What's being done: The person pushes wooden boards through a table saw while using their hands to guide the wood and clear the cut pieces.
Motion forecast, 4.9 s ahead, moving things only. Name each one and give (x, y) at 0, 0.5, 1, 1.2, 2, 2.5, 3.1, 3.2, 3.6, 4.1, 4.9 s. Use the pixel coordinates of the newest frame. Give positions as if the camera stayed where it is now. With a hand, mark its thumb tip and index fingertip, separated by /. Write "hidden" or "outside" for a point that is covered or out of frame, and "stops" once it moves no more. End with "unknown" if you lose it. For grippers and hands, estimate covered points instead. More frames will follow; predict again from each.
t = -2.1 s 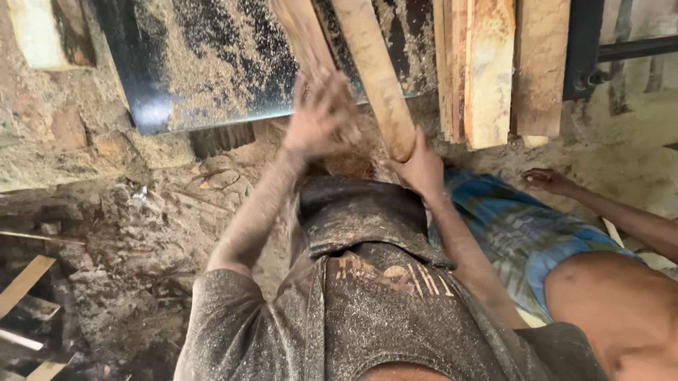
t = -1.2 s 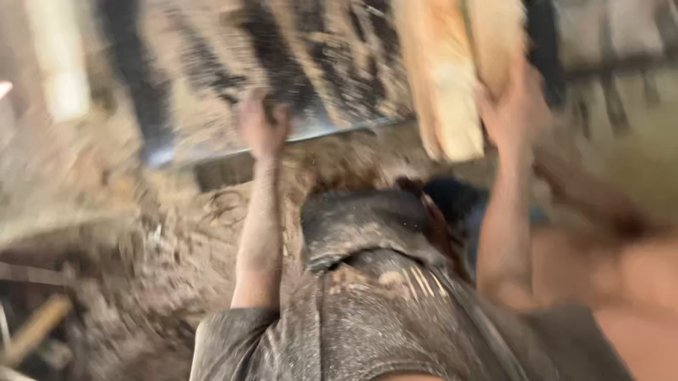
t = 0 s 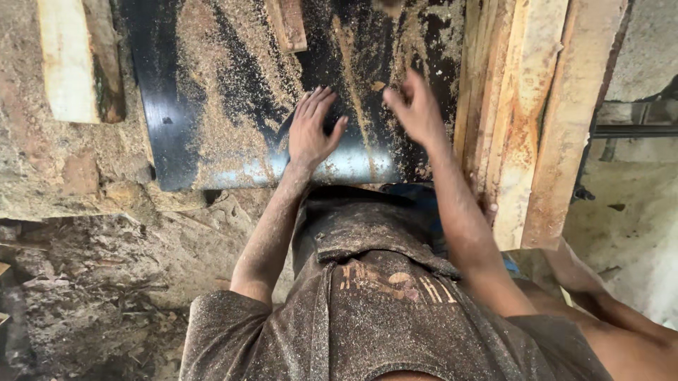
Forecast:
reddish timber piece: (288, 23) (288, 23) hidden hidden hidden hidden hidden hidden hidden hidden (386, 69)
wide thin wooden board: hidden hidden (410, 27) (385, 62) (422, 116) (564, 183) (604, 123) stops
bark-edged timber piece: hidden hidden hidden (358, 44) outside outside outside outside outside hidden hidden
narrow tan plank: hidden hidden hidden hidden hidden hidden hidden hidden outside outside (423, 97)
right hand: (385, 95)/(409, 71) (367, 24)/(403, 2) (370, 45)/(408, 19) (350, 128)/(393, 98) (409, 197)/(446, 151) (521, 231)/(564, 199) (515, 127)/(526, 111) (467, 87)/(475, 70) outside outside (401, 160)/(400, 146)

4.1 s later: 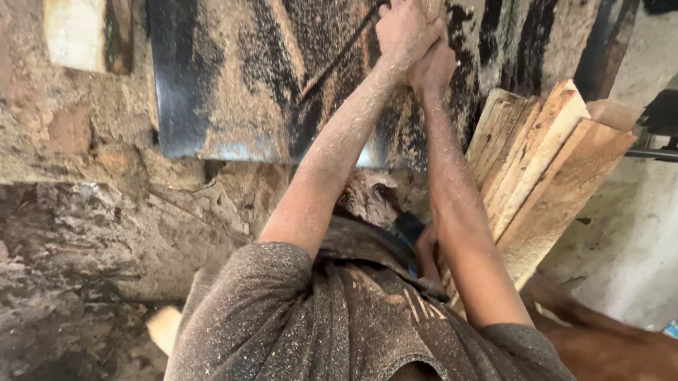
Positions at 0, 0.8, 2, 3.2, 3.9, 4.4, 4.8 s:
reddish timber piece: hidden (372, 104) outside hidden hidden hidden (437, 7)
bark-edged timber piece: hidden hidden hidden (427, 21) (380, 73) hidden hidden
narrow tan plank: (432, 11) (410, 144) (526, 156) (526, 121) stops
yellow-edged bark slab: hidden hidden hidden (441, 41) (430, 139) (511, 81) (511, 81)
left hand: (435, 20)/outside (388, 161)/(363, 120) (362, 105)/(357, 76) (422, 40)/(412, 10) (375, 131)/(376, 95) unknown
right hand: (415, 36)/(429, 40) (379, 190)/(378, 175) (468, 175)/(504, 167) (394, 55)/(411, 49) (432, 197)/(429, 185) (460, 151)/(464, 143) (420, 6)/(441, 19)

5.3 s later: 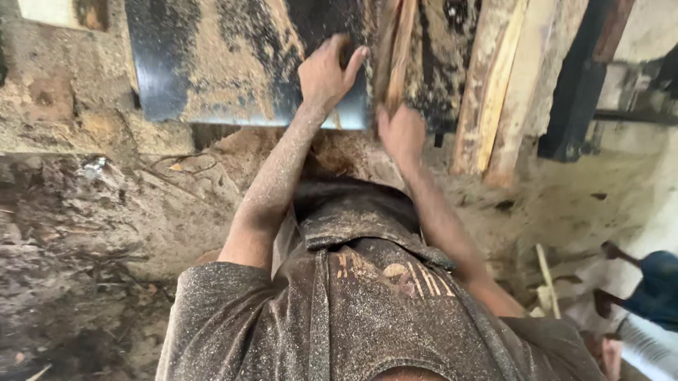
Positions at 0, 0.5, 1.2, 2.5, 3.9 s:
reddish timber piece: (388, 53) (378, 108) hidden hidden hidden
orange-brown wood slab: (403, 53) (425, 109) (540, 79) stops
left hand: (365, 52)/(349, 50) (371, 123)/(371, 115) outside (332, 133)/(319, 112) outside
right hand: (379, 108)/(397, 118) (396, 165)/(429, 139) (454, 69)/(470, 57) (326, 72)/(368, 36) (403, 67)/(406, 55)

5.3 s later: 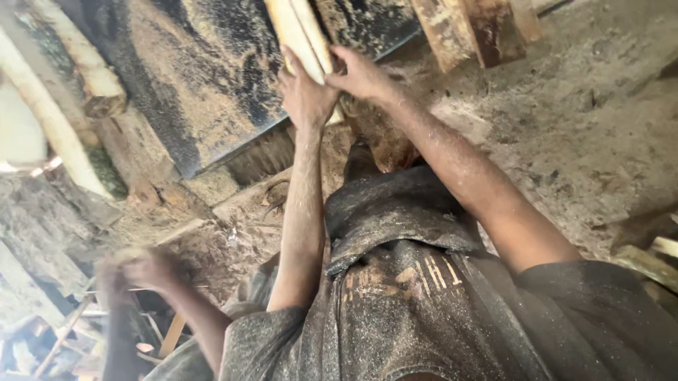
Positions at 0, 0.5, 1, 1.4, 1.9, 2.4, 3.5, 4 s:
long pale plank: (312, 32) (317, 73) (399, 121) (407, 117) (463, 66) (454, 86) stops
thick pale timber piece: (290, 37) (294, 88) (301, 142) (233, 100) (205, 95) hidden hidden hidden
yellow speckled wood slab: hidden hidden hidden hidden hidden outside (368, 129) (385, 94)
thin bark offcut strip: hidden hidden hidden hidden hidden outside (321, 127) (148, 260)
left hand: (336, 74)/(278, 48) (334, 136)/(280, 115) (342, 213)/(300, 193) (257, 128)/(222, 121) (307, 115)/(294, 100) (325, 115)/(319, 106) (382, 159)/(350, 152) (201, 237)/(195, 235)
right hand: (327, 82)/(327, 55) (338, 140)/(347, 112) (426, 169)/(423, 142) (446, 198)/(461, 164) (465, 145)/(494, 116) (327, 12)/outside (412, 167)/(404, 171) (409, 160)/(425, 126)

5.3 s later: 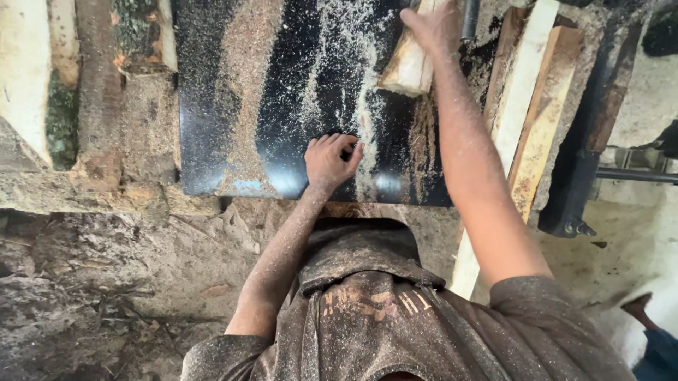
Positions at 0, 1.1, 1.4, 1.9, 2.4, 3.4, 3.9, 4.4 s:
thick pale timber piece: (411, 58) (356, 214) (340, 205) (331, 188) (330, 138) (532, 184) (518, 171) (492, 203)
pale wooden slat: hidden (393, 124) (357, 200) (383, 217) (476, 209) (460, 77) hidden hidden
left hand: (361, 142)/(354, 141) (397, 150)/(371, 123) (364, 215)/(335, 184) (338, 204)/(339, 194) (358, 216)/(353, 208) (511, 281)/(521, 247) (470, 268)/(491, 257) (411, 223)/(415, 209)
right hand: (402, 16)/outside (358, 169)/(400, 158) (332, 243)/(365, 220) (369, 265)/(394, 243) (458, 241)/(493, 230) (421, 255)/(441, 246) (611, 251)/(623, 246) (486, 239)/(509, 228)

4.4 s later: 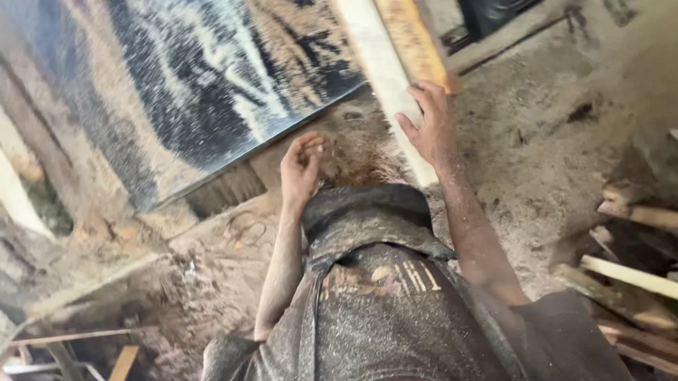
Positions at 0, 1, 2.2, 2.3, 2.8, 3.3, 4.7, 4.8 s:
thick pale timber piece: (383, 79) (384, 47) (462, 112) stops
curved pale bark-edged piece: hidden hidden outside outside (235, 33) (222, 108) (112, 63) (104, 59)
pale round-ended slat: hidden hidden hidden hidden (258, 31) (270, 86) hidden hidden
left hand: (315, 149)/(312, 134) (248, 122)/(248, 116) (267, 14)/outside (269, 24)/outside (278, 97)/(223, 70) (310, 177)/(256, 143) (224, 124)/(181, 115) (219, 111)/(171, 103)
right hand: (399, 117)/(412, 91) (385, 119)/(392, 95) (260, 19)/outside (260, 29)/(265, 3) (268, 102)/(276, 67) (306, 111)/(305, 103) (270, 71)/(282, 72) (274, 60)/(288, 66)

